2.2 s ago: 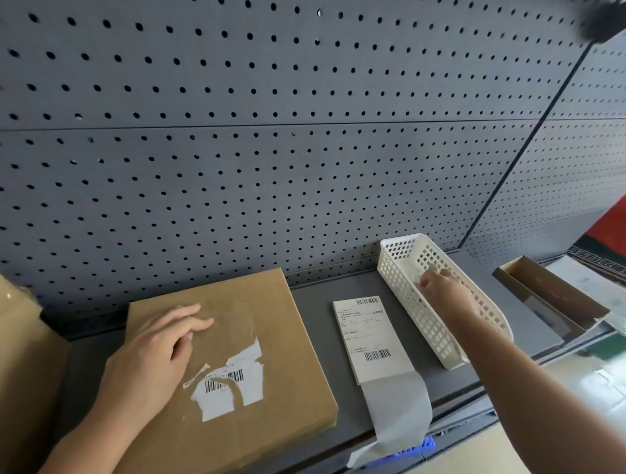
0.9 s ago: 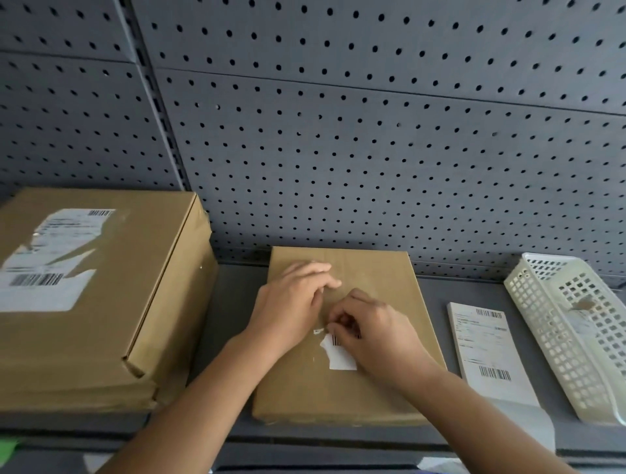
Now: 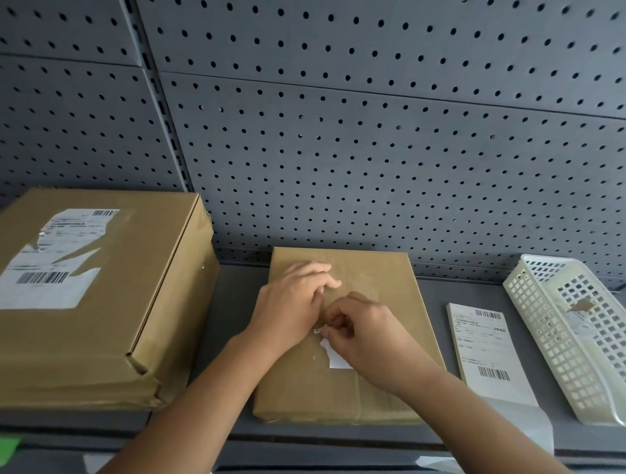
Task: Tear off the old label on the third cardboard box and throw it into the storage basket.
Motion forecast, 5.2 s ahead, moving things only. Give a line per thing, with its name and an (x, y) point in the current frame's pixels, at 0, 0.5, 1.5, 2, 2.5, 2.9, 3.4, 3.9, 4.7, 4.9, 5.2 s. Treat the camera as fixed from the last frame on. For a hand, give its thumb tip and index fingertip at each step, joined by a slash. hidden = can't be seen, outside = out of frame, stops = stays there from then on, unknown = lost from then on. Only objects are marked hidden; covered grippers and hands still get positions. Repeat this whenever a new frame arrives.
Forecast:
right hand: (327, 332)/(326, 328) (324, 327)/(320, 334) (584, 332)/(575, 340) (581, 329)/(572, 335) (569, 327)/(562, 327) (590, 329)/(572, 335) (578, 325)/(576, 340) (580, 332)/(576, 328) (590, 328)/(572, 330) (602, 329)/(584, 328) (583, 307)/(591, 316)

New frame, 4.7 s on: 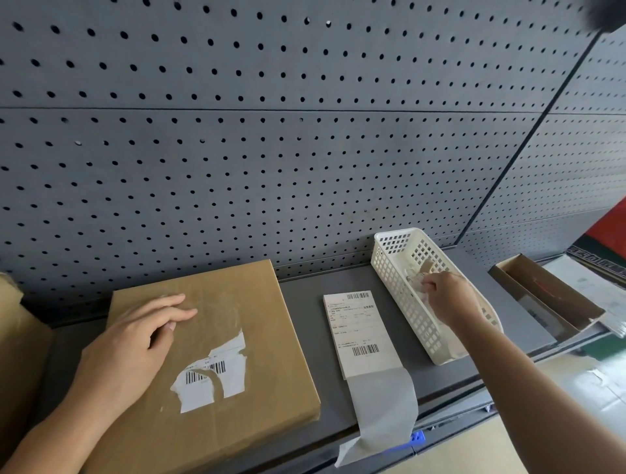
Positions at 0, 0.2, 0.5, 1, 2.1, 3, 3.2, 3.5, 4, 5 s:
right hand: (433, 283)/(423, 288) (439, 282)/(428, 285) (421, 268)/(426, 274) (267, 331)/(257, 332) (252, 326)/(241, 334) (253, 333)/(243, 344) (253, 329)/(241, 339) (254, 328)/(242, 339) (252, 332)/(241, 343) (249, 340)/(241, 341)

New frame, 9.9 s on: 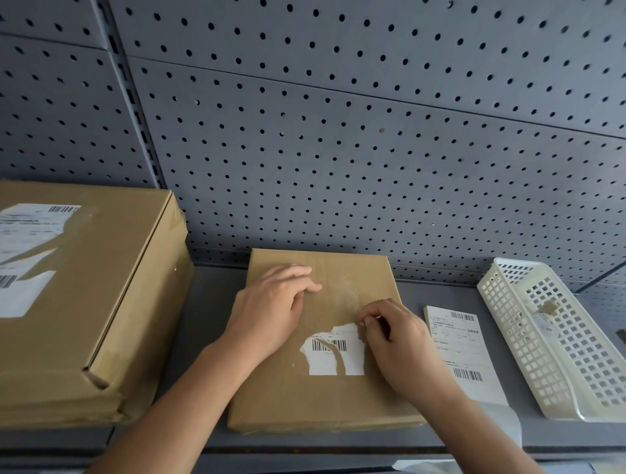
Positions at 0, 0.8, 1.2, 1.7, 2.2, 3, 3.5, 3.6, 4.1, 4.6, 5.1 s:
right hand: (372, 323)/(358, 328) (368, 324)/(354, 328) (368, 323)/(354, 329) (365, 324)/(352, 329) (360, 331)/(357, 330) (361, 323)/(359, 324) (364, 322)/(362, 325) (365, 323)/(363, 328) (357, 323)/(355, 327) (374, 336)/(386, 342) (486, 311)/(490, 309)

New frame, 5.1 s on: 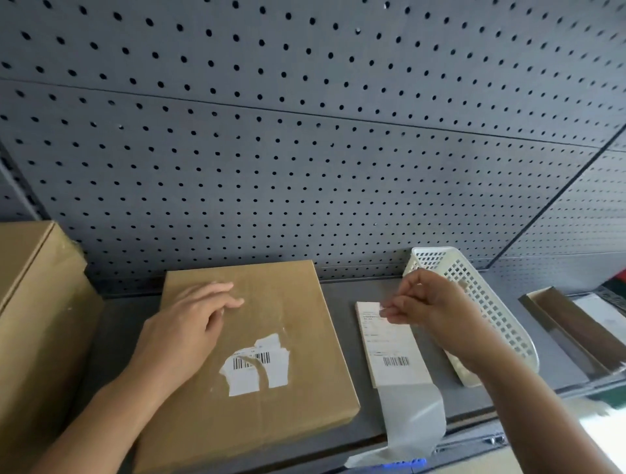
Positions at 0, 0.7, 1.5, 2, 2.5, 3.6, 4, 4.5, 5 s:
right hand: (399, 301)/(402, 298) (466, 301)/(461, 300) (459, 305)/(456, 315) (440, 277)/(443, 278) (252, 358)/(244, 359) (244, 354)/(236, 362) (243, 352)/(235, 361) (243, 352)/(232, 361) (244, 354)/(236, 364)

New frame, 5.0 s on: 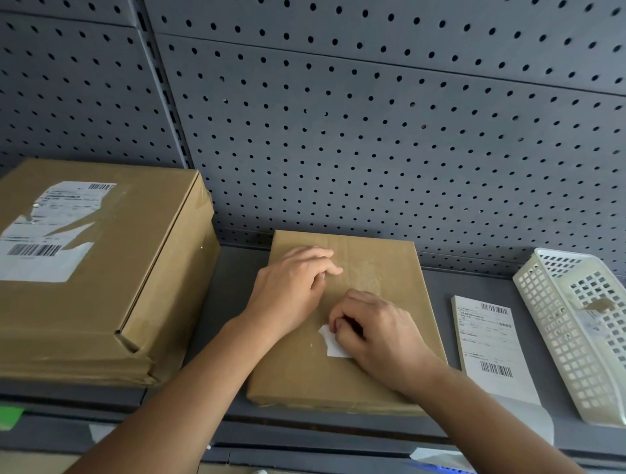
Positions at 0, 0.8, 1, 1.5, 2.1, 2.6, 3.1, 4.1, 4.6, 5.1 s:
torn white barcode label: (334, 342) (337, 340) (334, 340) (339, 338) (344, 335) (342, 338) (342, 336) (339, 334) (334, 327) (345, 319)
right hand: (342, 319)/(333, 327) (338, 317)/(335, 323) (334, 323)/(331, 321) (343, 318)/(336, 320) (362, 342)/(358, 344) (326, 349)/(339, 336) (328, 352)/(340, 336) (329, 348)/(338, 347) (340, 326)/(346, 332) (351, 305)/(353, 311)

